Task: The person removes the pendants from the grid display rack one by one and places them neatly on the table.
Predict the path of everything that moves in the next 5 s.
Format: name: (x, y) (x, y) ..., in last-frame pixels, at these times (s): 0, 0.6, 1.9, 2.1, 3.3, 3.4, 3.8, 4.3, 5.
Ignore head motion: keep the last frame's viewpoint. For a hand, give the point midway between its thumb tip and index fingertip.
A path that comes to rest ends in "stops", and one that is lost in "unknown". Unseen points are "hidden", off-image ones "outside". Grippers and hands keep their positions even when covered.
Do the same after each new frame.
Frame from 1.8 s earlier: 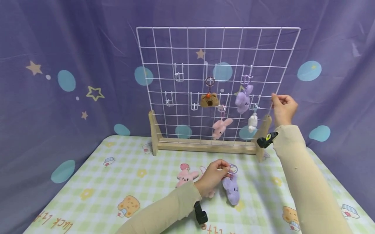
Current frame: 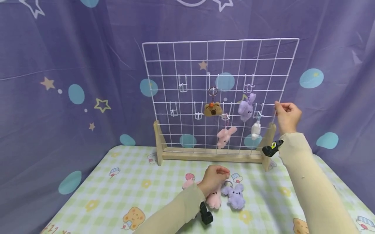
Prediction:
pink plush bunny keychain: (224, 137) (224, 137) (224, 137) (224, 137) (224, 135) (225, 135) (224, 136) (218, 143) (197, 159)
left hand: (225, 174) (217, 149) (220, 124) (220, 123) (222, 116) (223, 116) (222, 117) (216, 124) (193, 141)

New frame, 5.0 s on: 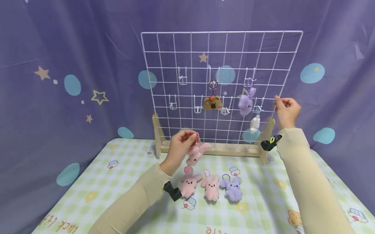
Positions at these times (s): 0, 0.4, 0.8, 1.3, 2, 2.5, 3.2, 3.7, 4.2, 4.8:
pink plush bunny keychain: (196, 153) (182, 168) (172, 176) (177, 188) (175, 185) (176, 178) (176, 169) (174, 172) (180, 178) (170, 184)
left hand: (193, 135) (179, 146) (169, 155) (170, 165) (167, 161) (165, 157) (165, 150) (158, 159) (160, 164) (153, 172)

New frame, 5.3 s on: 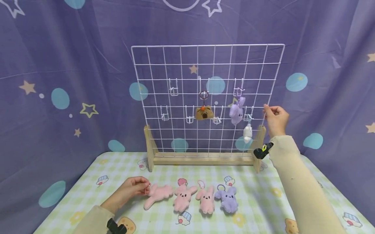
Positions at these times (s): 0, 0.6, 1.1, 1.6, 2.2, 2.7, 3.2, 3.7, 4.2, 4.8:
brown capybara plush keychain: (204, 113) (204, 113) (204, 113) (204, 113) (204, 113) (204, 113) (204, 113) (205, 112) (206, 112) (207, 121)
left hand: (146, 184) (145, 179) (169, 157) (188, 123) (194, 102) (196, 96) (196, 95) (195, 93) (196, 93) (198, 100)

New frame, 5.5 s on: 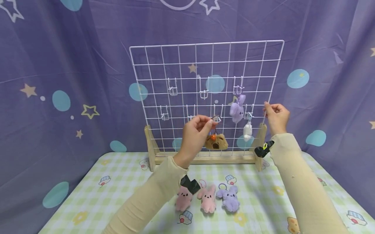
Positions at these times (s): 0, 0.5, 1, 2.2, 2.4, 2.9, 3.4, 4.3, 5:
brown capybara plush keychain: (216, 142) (228, 161) (238, 178) (256, 211) (255, 211) (253, 206) (252, 201) (249, 197) (250, 198)
left hand: (209, 122) (222, 143) (232, 160) (248, 192) (248, 192) (245, 186) (246, 182) (239, 175) (237, 172)

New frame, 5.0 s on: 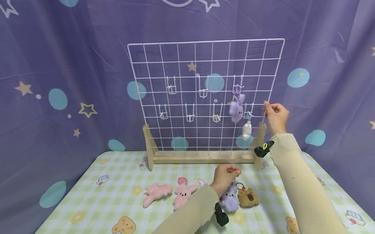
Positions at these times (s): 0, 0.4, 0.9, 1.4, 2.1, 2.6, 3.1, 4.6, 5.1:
purple plush bunny keychain: (236, 110) (236, 110) (236, 110) (236, 110) (236, 110) (238, 110) (239, 110) (234, 126) (218, 142)
left hand: (236, 171) (231, 152) (225, 124) (225, 108) (230, 94) (234, 93) (234, 91) (229, 105) (213, 123)

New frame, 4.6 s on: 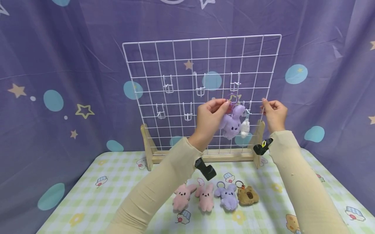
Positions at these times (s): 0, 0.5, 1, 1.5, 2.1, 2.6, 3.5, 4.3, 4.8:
purple plush bunny keychain: (232, 124) (216, 141) (210, 155) (200, 168) (203, 175) (204, 174) (197, 175) stops
left hand: (226, 103) (210, 121) (203, 139) (194, 152) (198, 160) (198, 160) (187, 161) (180, 164) (186, 156)

